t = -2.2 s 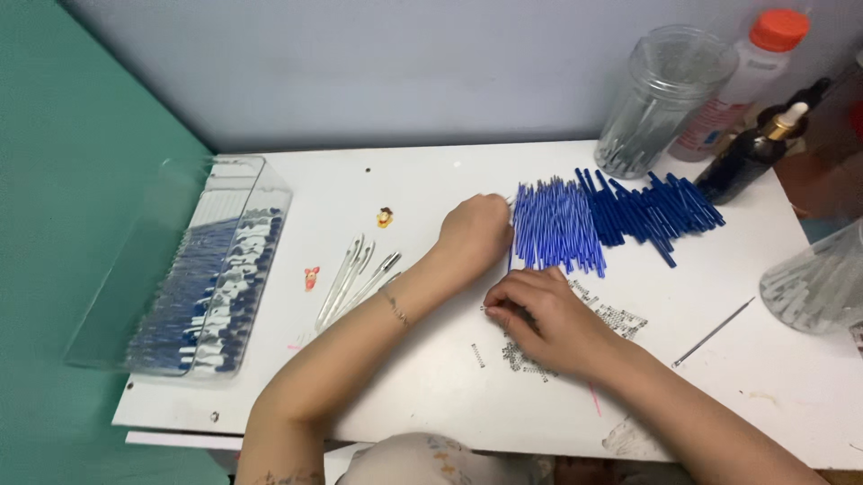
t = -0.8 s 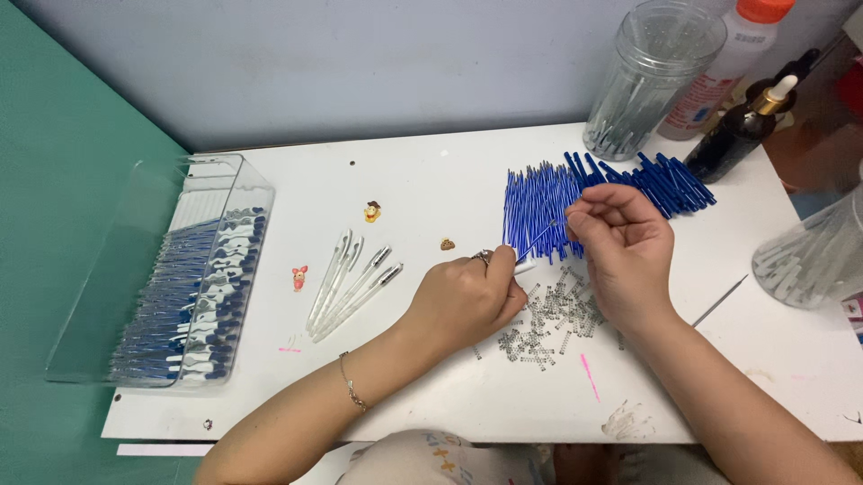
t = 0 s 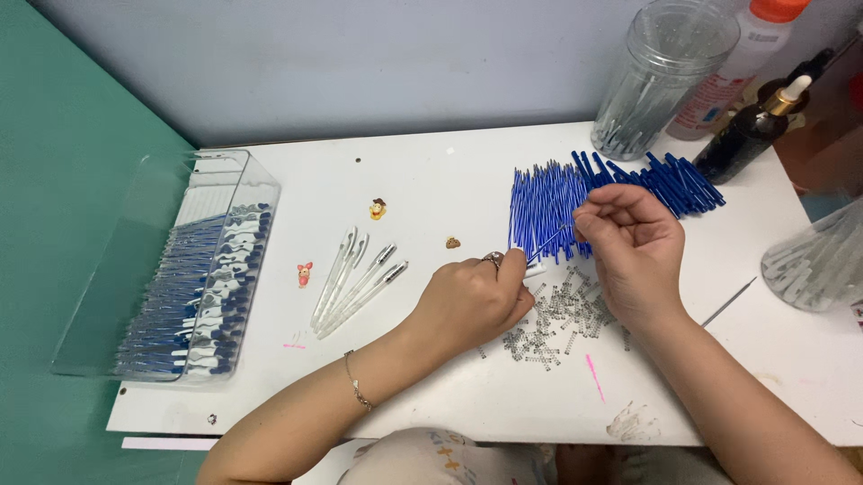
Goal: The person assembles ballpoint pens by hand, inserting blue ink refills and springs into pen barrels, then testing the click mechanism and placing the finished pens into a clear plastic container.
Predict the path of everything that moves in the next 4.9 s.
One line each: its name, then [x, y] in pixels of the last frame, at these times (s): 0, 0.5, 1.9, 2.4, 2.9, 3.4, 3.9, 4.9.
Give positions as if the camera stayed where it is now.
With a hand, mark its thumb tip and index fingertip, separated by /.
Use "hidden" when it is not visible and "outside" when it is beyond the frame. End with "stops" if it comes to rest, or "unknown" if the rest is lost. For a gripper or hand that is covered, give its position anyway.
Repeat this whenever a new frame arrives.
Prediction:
clear pen barrel with white clip: [518, 275] [513, 268] [511, 286] [518, 291] [535, 300] [529, 285] [544, 282] [551, 278]
blue ink refill: [539, 249] [543, 236] [548, 248] [538, 256] [561, 245] hidden hidden hidden
dark blue pen plunger: hidden hidden hidden hidden hidden hidden [661, 237] [633, 275]
left hand: [517, 280]/[510, 276] [517, 271]/[509, 263] [522, 292]/[534, 301] [529, 292]/[548, 307] [540, 301]/[554, 321] [529, 299]/[556, 293] [542, 292]/[560, 274] [546, 280]/[571, 263]
right hand: [576, 216]/[592, 194] [537, 243]/[539, 215] [553, 285]/[532, 262] [554, 303]/[538, 289] [578, 281]/[568, 221] [603, 246]/[571, 219] [666, 245]/[674, 249] [656, 280]/[646, 268]

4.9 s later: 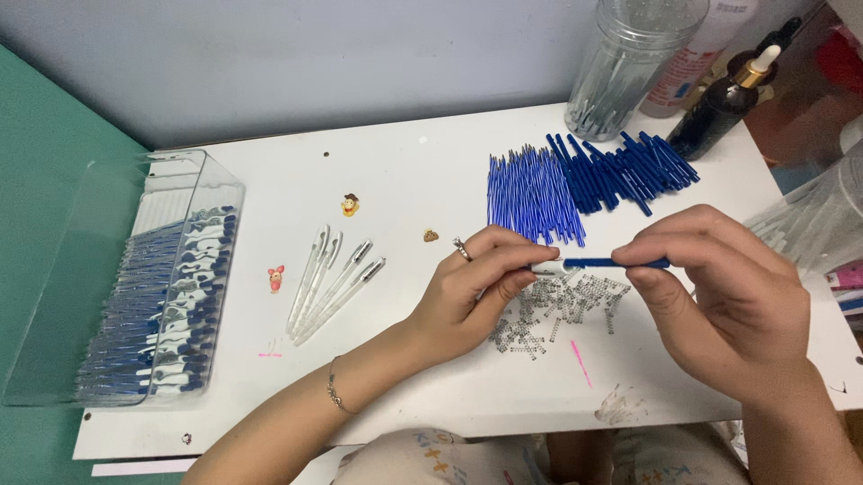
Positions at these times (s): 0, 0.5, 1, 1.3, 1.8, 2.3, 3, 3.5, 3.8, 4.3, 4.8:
clear pen barrel with white clip: [531, 269] [540, 278] [543, 283] [550, 294] [505, 249] [138, 256] hidden hidden hidden hidden hidden
dark blue pen plunger: [614, 263] [599, 271] [596, 275] [580, 260] [552, 234] hidden hidden hidden hidden hidden hidden
clear pen barrel with white clip: [341, 300] [341, 300] [341, 300] [341, 300] [341, 300] [341, 300] [341, 300] [386, 243] [487, 195] [482, 211] [479, 209]
left hand: [526, 272]/[550, 253] [531, 281]/[559, 260] [534, 288]/[560, 265] [542, 299]/[560, 282] [489, 263]/[515, 224] [130, 264]/[157, 248] [243, 270]/[264, 245] [393, 258]/[385, 247] [487, 219]/[474, 215] [483, 229]/[473, 233] [474, 231]/[465, 227]
right hand: [636, 266]/[626, 255] [617, 276]/[599, 267] [596, 282]/[576, 271] [577, 278]/[554, 251] [595, 258]/[588, 196] [565, 278]/[557, 258] [556, 280]/[547, 267] [508, 292]/[510, 275] [510, 291]/[512, 279] [536, 285]/[533, 277] [535, 289]/[536, 285]

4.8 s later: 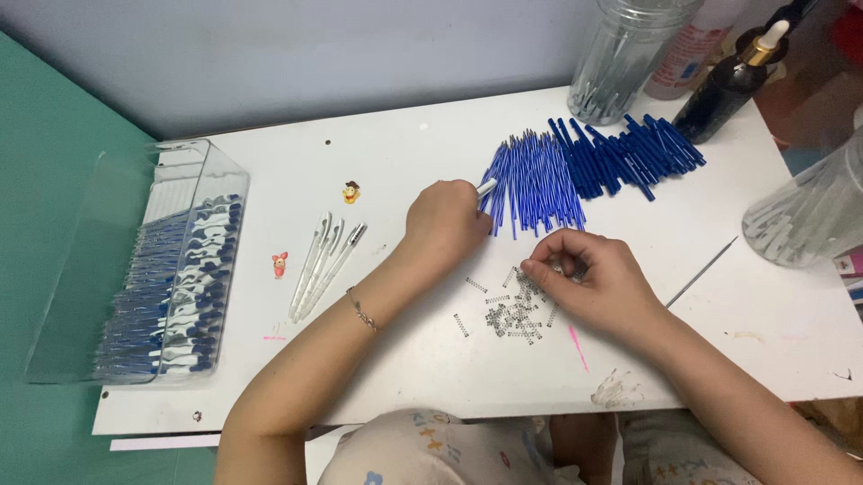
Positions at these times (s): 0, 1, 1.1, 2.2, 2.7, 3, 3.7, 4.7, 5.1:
clear pen barrel with white clip: [479, 193] [528, 240] [528, 241] [505, 261] [530, 275] [532, 278] [539, 282] [519, 260] [524, 265]
blue ink refill: [483, 206] [516, 255] [517, 257] [507, 262] [539, 245] [546, 247] [556, 244] [628, 210] [606, 207]
small metal spring: [519, 269] hidden hidden [560, 228] [580, 218] [580, 225] hidden [565, 241] hidden
left hand: [474, 215]/[465, 212] [526, 256]/[532, 250] [533, 262]/[534, 256] [499, 273]/[505, 264] [497, 275]/[523, 268] [497, 280]/[525, 272] [518, 286]/[546, 283] [505, 269]/[519, 280] [514, 279]/[540, 283]
right hand: [534, 273]/[535, 268] [547, 246]/[548, 239] [551, 245]/[552, 238] [578, 224]/[574, 217] [615, 205]/[614, 205] [607, 212]/[604, 209] [553, 254]/[549, 240] [639, 225]/[582, 211] [589, 248]/[560, 222]

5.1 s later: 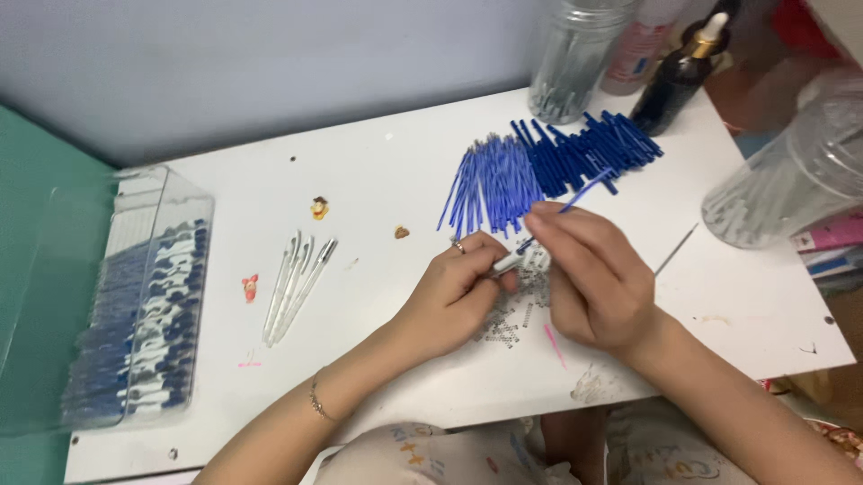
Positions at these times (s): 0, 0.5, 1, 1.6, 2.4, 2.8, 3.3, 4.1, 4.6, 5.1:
clear pen barrel with white clip: [496, 269] [478, 267] [455, 263] [470, 231] [498, 247] [506, 258] [510, 266] [514, 277] [515, 287] [506, 304]
blue ink refill: [566, 207] [491, 242] hidden hidden hidden hidden hidden hidden hidden hidden
dark blue pen plunger: hidden hidden hidden [616, 153] [580, 232] [567, 246] [556, 252] [537, 262] [529, 256] [523, 251]
left hand: [488, 283]/[514, 286] [490, 297]/[510, 312] [450, 271]/[494, 279] [461, 247]/[483, 229] [487, 252]/[520, 230] [495, 261]/[527, 241] [499, 271]/[532, 249] [505, 279]/[535, 258] [511, 289]/[541, 279] [501, 297]/[538, 290]
right hand: [554, 249]/[524, 225] [510, 291]/[475, 283] [603, 188]/[607, 171] [593, 146]/[596, 139] [589, 231]/[577, 223] [568, 253]/[558, 242] [551, 251]/[551, 249] [525, 270]/[520, 260] [513, 257]/[511, 237] [533, 255]/[518, 221]

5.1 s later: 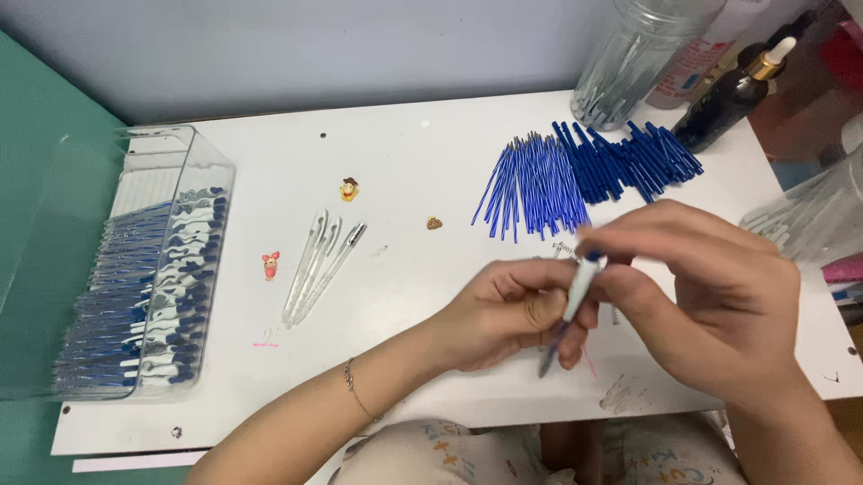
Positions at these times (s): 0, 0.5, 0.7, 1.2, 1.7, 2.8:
clear pen barrel with white clip: [569, 310] [479, 193] [460, 180] [224, 151] [109, 237] [144, 248]
dark blue pen plunger: [593, 257] [482, 142] [464, 132] [207, 75] [147, 215] hidden
left hand: [562, 302]/[598, 299] [473, 196]/[502, 174] [452, 179]/[483, 160] [229, 173]/[227, 137] [88, 251]/[118, 230] [116, 269]/[154, 246]
right hand: [611, 262]/[597, 226] [633, 220]/[623, 218] [626, 213]/[615, 216] [610, 213]/[602, 211] [603, 214]/[599, 207] [602, 215]/[606, 207]

